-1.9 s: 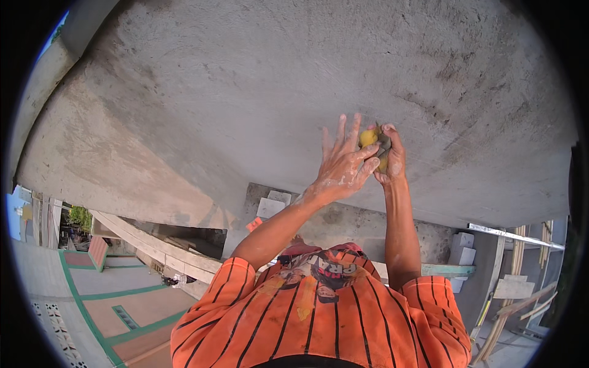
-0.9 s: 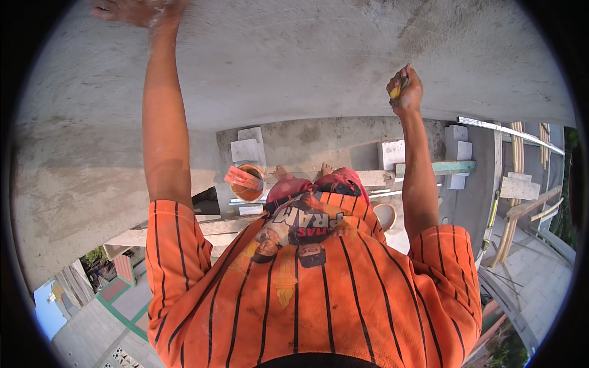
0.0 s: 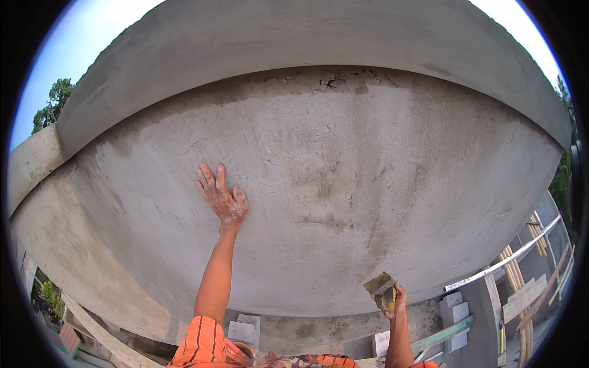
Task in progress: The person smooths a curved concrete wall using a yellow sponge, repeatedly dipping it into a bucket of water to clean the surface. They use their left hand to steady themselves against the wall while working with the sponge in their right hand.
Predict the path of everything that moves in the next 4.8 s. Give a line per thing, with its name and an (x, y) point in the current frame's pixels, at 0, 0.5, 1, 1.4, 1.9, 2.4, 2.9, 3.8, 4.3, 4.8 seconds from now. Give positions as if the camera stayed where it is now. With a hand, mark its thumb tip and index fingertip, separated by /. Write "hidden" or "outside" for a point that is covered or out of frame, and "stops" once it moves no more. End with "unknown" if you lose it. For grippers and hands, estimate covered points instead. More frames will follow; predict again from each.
yellow sponge: (383, 292) (380, 301) (381, 310) (379, 290) (465, 243) (546, 117) (518, 72) (560, 117) (531, 80) (539, 108)
right hand: (398, 281)/(384, 277) (394, 297)/(378, 292) (390, 296)/(389, 291) (391, 280)/(384, 273) (479, 230)/(486, 219) (548, 98)/(558, 101) (520, 84)/(526, 70) unknown

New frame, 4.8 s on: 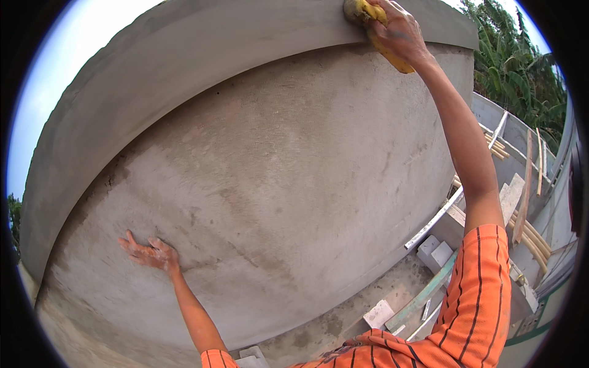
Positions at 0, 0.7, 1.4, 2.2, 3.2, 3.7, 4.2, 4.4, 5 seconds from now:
yellow sponge: (375, 26) (329, 30) (383, 4) (148, 90) (195, 35) (144, 77) (124, 119) (114, 121) (93, 125)
left hand: (151, 237)/(127, 232) (152, 234)/(128, 230) (156, 227)/(133, 223) (160, 236)/(138, 229) (160, 238)/(138, 232) (161, 235)/(140, 229) (160, 239)/(139, 231) (159, 242)/(138, 235) (163, 238)/(142, 231)
right hand: (373, 10)/(360, 2) outside outside (165, 76)/(150, 76) (193, 25)/(184, 20) (150, 53)/(139, 49) (153, 107)/(144, 109) (142, 54)/(129, 57) (102, 107)/(96, 110)

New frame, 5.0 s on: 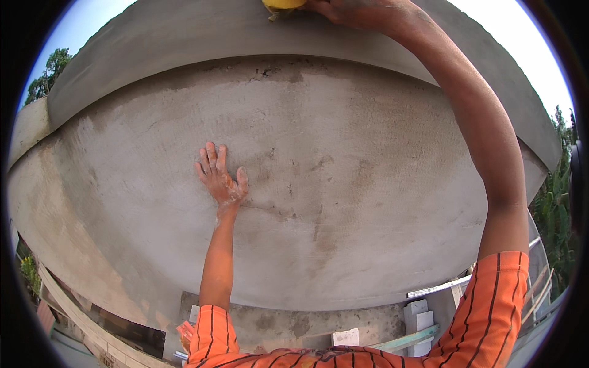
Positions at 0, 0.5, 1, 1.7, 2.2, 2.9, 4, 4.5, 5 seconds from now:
yellow sponge: (283, 5) (294, 50) (322, 38) (261, 8) (236, 50) hidden (218, 33) (179, 41) (150, 51)
left hand: (240, 167)/(223, 146) (224, 166)/(208, 146) (193, 160)/(171, 142) (204, 156)/(189, 136) (199, 161)/(183, 141) unknown
right hand: outside (345, 52)/(334, 49) (345, 36)/(333, 29) (278, 2)/outside (280, 53)/(274, 48) (229, 10)/(221, 1) (215, 21)/(212, 21) (175, 18)/(174, 15) (163, 40)/(163, 37)

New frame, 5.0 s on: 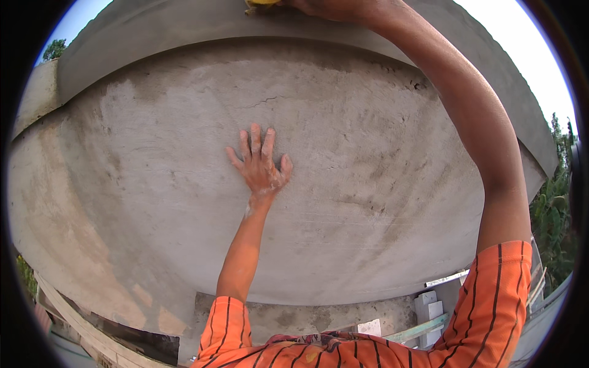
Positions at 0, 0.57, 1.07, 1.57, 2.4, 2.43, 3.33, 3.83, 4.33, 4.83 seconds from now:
yellow sponge: (263, 4) (331, 29) (407, 32) (475, 35) (471, 53) (463, 48) (433, 22) (392, 17) (347, 18) (361, 30)
left hand: (280, 154)/(270, 129) (271, 155)/(259, 131) (272, 154)/(260, 129) (274, 155)/(261, 132) (269, 163)/(252, 138) (269, 164)/(252, 138) (199, 139)/(170, 121) unknown
right hand: outside (369, 26)/(361, 14) (417, 30)/(410, 21) (482, 21)/(478, 24) (462, 63)/(477, 36) (457, 60)/(470, 34) (413, 11)/outside outside (375, 7)/(370, 3) (381, 29)/(379, 20)

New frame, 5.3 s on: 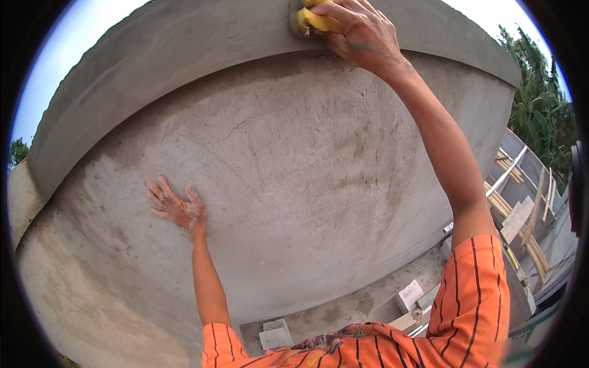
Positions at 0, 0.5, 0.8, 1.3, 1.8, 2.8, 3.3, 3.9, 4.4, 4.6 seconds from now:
yellow sponge: (313, 18) (204, 26) (282, 18) (258, 2) (239, 14) (165, 66) (199, 46) (212, 15) (171, 52) (158, 67)
right hand: (326, 19)/(321, 8) (226, 42)/(211, 30) (282, 17)/(273, 12) outside/(251, 2) (237, 6)/(235, 5) (184, 46)/(185, 40) (217, 21)/(213, 21) (203, 11)/(206, 16) (155, 23)/(166, 21) (163, 50)/(168, 49)

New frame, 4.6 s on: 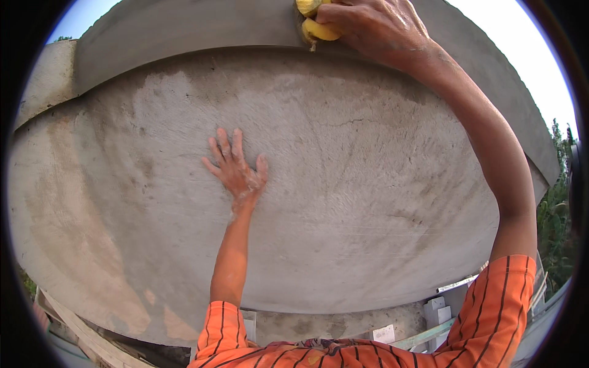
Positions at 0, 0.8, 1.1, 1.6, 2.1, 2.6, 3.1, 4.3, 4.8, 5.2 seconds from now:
yellow sponge: (318, 21) (294, 15) (285, 13) (270, 9) (332, 22) outside hidden outside (524, 106) outside
left hand: (262, 156)/(240, 129) (259, 156)/(239, 129) (268, 153)/(244, 127) (267, 153)/(244, 129) (263, 154)/(238, 130) (261, 154)/(236, 130) (264, 152)/(237, 130) (254, 151)/(230, 130) (254, 150)/(225, 131) (255, 150)/(225, 131)
right hand: (336, 10)/(336, 12) outside/(319, 3) outside outside (343, 14)/(349, 20) outside/(370, 1) outside outside (513, 73)/(519, 67) outside

